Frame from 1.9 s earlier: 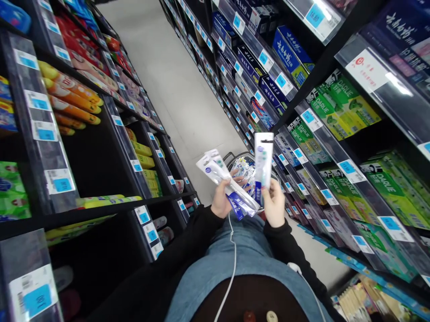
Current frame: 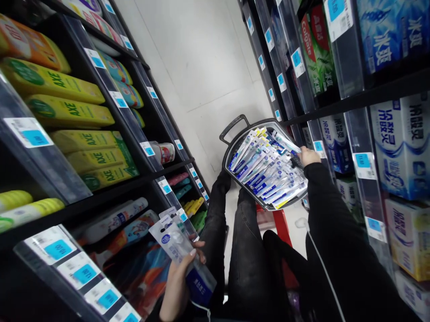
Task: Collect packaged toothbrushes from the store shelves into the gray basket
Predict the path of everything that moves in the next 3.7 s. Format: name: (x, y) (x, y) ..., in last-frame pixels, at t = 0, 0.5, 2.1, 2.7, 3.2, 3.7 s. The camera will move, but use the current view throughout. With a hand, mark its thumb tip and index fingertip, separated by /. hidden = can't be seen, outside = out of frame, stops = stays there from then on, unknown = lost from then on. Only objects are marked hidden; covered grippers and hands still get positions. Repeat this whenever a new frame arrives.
bunch of toothbrush packs: (183, 258) (200, 258) (227, 229) (228, 225) (230, 225) (226, 228)
single white toothbrush pack: (288, 143) (285, 145) (302, 180) (301, 172) hidden hidden
left hand: (200, 248)/(194, 236) (216, 251)/(209, 238) (237, 220)/(233, 217) (238, 216)/(233, 214) (240, 218)/(235, 216) (236, 221)/(232, 218)
right hand: (296, 153)/(300, 150) (294, 157)/(296, 154) (299, 172)/(303, 170) (300, 186)/(307, 184) unknown

